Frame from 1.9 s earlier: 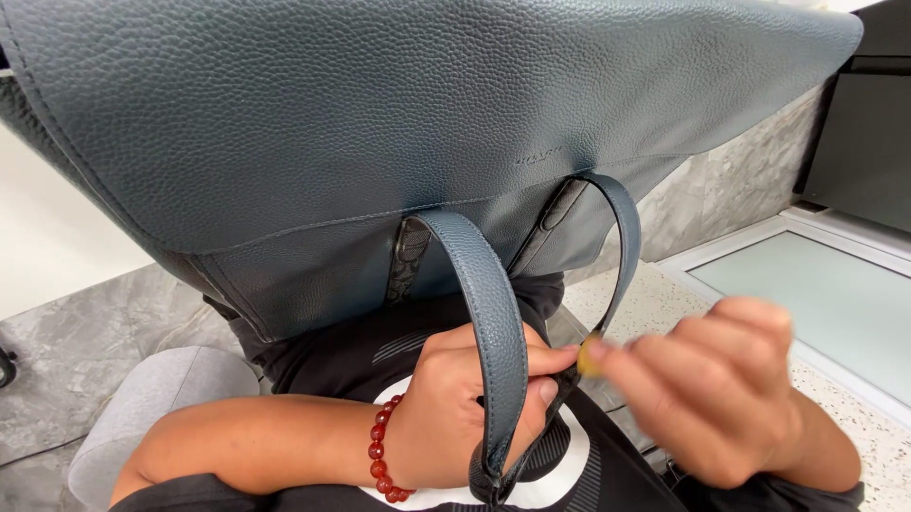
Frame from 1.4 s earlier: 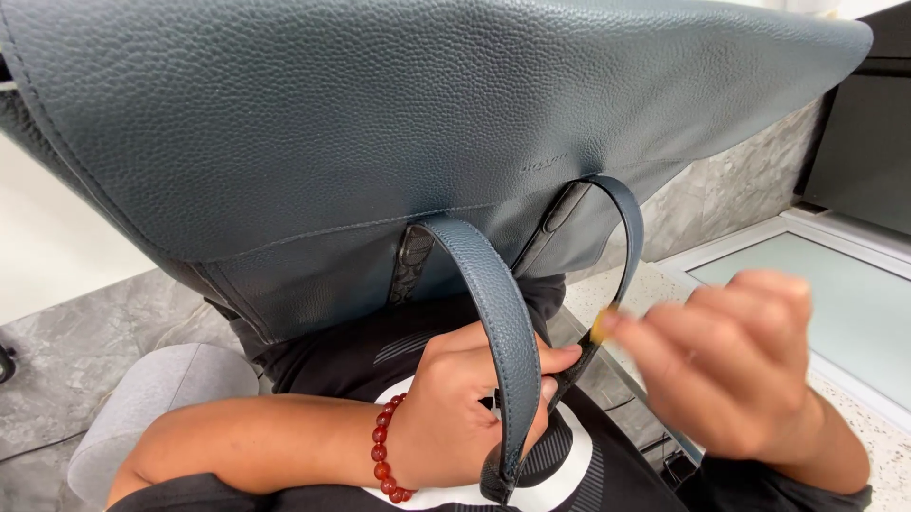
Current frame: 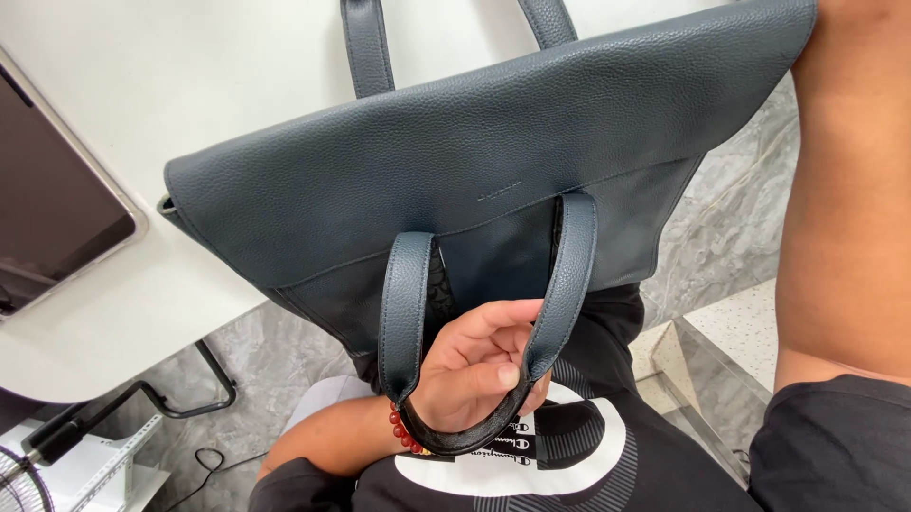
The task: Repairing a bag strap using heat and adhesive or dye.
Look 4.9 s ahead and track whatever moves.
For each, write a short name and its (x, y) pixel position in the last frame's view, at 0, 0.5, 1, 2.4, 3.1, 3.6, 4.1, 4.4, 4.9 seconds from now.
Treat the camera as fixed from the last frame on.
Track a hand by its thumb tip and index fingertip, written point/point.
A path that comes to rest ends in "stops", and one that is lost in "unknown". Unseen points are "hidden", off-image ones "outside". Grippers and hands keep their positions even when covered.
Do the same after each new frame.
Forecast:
blue-gray leather bag: (463, 199) (463, 199) (472, 200) (452, 209) (448, 211) (449, 207) (448, 205) (448, 211) (457, 198)
small yellow sandpaper piece: hidden hidden (739, 267) (504, 342) (498, 382) (496, 389) (508, 353) (565, 300) (726, 188)
left hand: (508, 364)/(541, 301) (515, 365)/(552, 313) (521, 372)/(561, 334) (535, 378)/(559, 339) (528, 372)/(565, 334) (532, 376)/(561, 342) (529, 373)/(566, 334) (528, 377)/(565, 339) (513, 368)/(552, 329)

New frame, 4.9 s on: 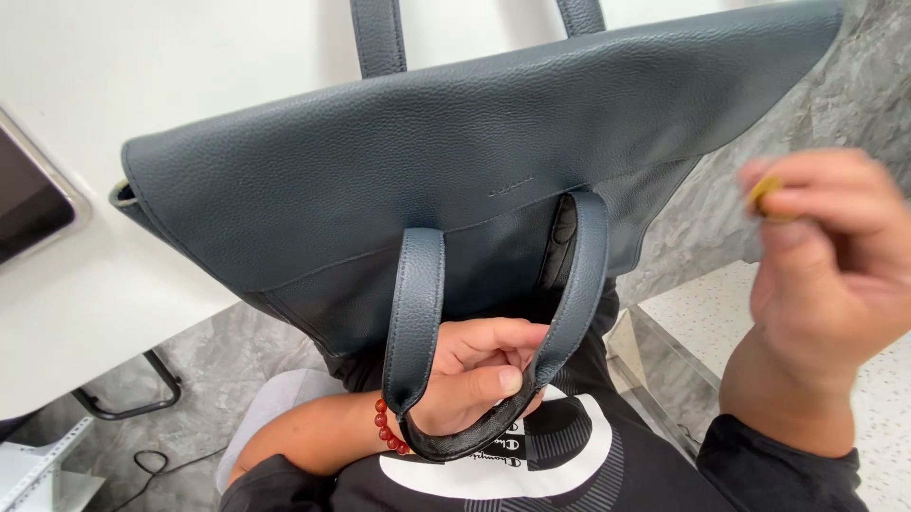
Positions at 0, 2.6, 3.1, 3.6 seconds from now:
blue-gray leather bag: (453, 192) (460, 147) stops
small yellow sandpaper piece: (764, 196) outside stops
left hand: (512, 376)/(552, 335) (525, 334)/(553, 272) (532, 343)/(561, 275) (535, 353)/(568, 281)

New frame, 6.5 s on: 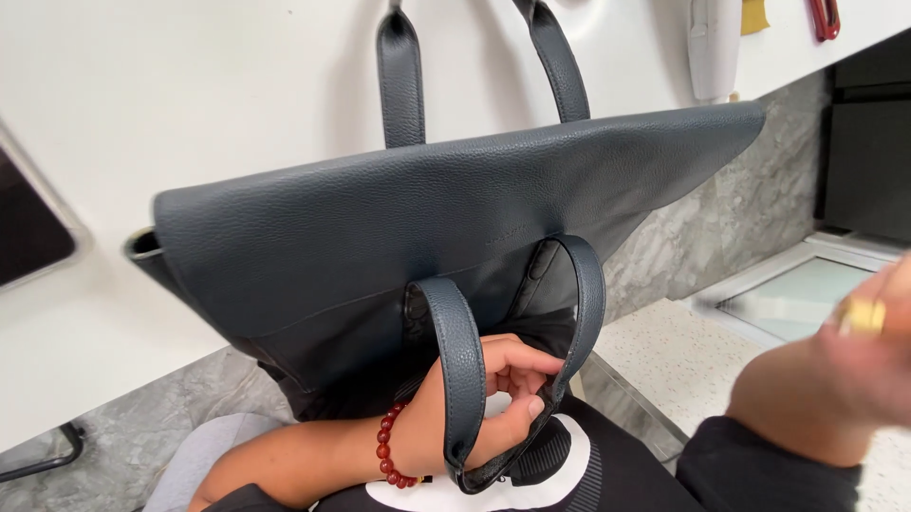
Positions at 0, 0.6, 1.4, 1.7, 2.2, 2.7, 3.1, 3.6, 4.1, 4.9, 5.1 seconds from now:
wooden-handled edge dye applicator: hidden (807, 460) (760, 449) (765, 451) (757, 442) (760, 434) (761, 448) (747, 421) (751, 430) (752, 427) (753, 422)
left hand: (538, 403)/(560, 369) (553, 424)/(569, 393) stops

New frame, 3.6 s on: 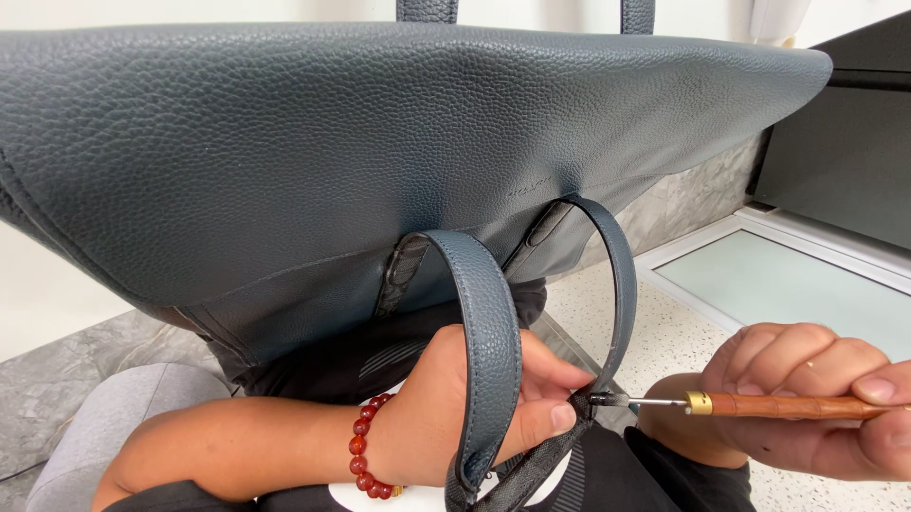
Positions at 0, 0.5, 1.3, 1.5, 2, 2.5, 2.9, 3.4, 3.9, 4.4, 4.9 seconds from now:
wooden-handled edge dye applicator: (747, 405) (748, 413) (748, 411) (750, 405) (777, 416) (773, 457) (771, 481) (789, 458) (784, 460) (789, 456) (806, 435)
right hand: outside/(862, 387) outside/(864, 396) outside/(867, 388) outside/(871, 383) (904, 432)/(866, 405) (898, 495)/(872, 464) (831, 478)/(833, 484) (862, 470)/(855, 470) (856, 474)/(848, 473) (876, 470)/(855, 468) outside/(865, 460)

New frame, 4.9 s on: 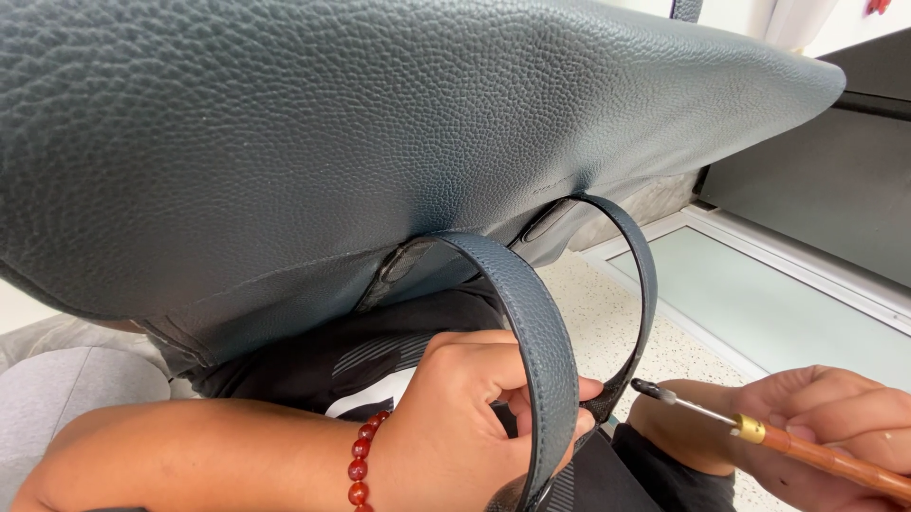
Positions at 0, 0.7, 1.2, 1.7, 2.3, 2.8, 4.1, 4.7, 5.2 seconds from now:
blue-gray leather bag: (413, 168) (421, 162) (417, 159) (419, 162) (417, 164) (410, 172) (408, 187) stops
wooden-handled edge dye applicator: (776, 439) (770, 460) (769, 445) (762, 447) (767, 437) (780, 429) (784, 497) (782, 508) (777, 503)
left hand: (591, 424)/(595, 398) (591, 422)/(596, 394) (587, 424)/(595, 396) (588, 423)/(594, 400) (589, 427)/(592, 401) (584, 427)/(592, 396) (554, 415)/(535, 418) stops
right hand: (895, 504)/(826, 463) outside/(845, 472) outside/(871, 450) outside/(865, 467) outside/(876, 456) outside/(873, 456) (889, 505)/(866, 500) (865, 503)/(848, 506) (870, 500)/outside

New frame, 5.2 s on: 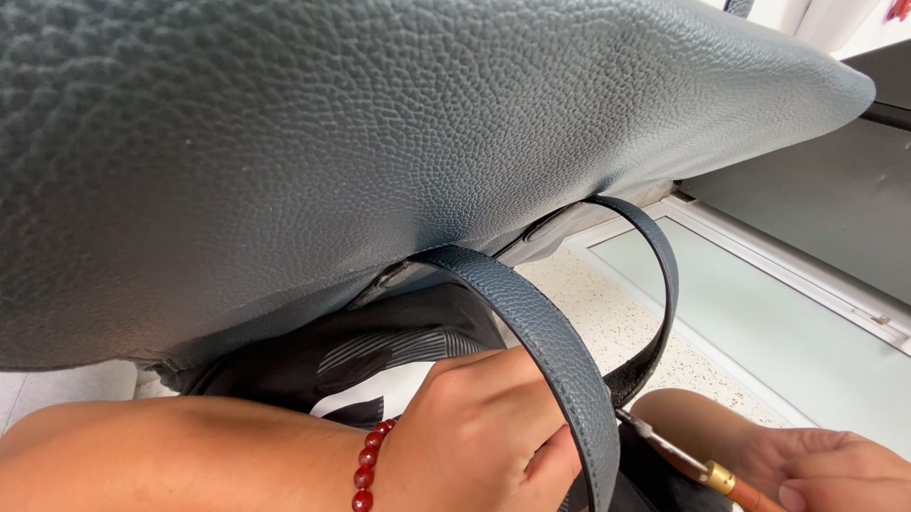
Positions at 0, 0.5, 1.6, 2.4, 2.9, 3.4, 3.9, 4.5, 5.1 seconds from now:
blue-gray leather bag: (417, 175) (418, 182) (416, 189) (414, 183) (406, 191) (410, 194) (407, 192) (406, 187) (403, 185)
wooden-handled edge dye applicator: (743, 492) (789, 481) (754, 490) (780, 447) (782, 442) (777, 458) (771, 468) stops
left hand: (560, 419)/(550, 422) (565, 421)/(563, 419) (565, 428)/(581, 402) (571, 432)/(598, 402) (576, 432)/(584, 414) (575, 436)/(583, 415) stops
right hand: (828, 489)/(817, 504) (828, 484)/(819, 501) (849, 470)/(849, 481) (851, 471)/(818, 471) (875, 471)/(826, 471) (872, 482)/(834, 482) (881, 508)/(857, 497) outside/(858, 481) outside/(857, 477)

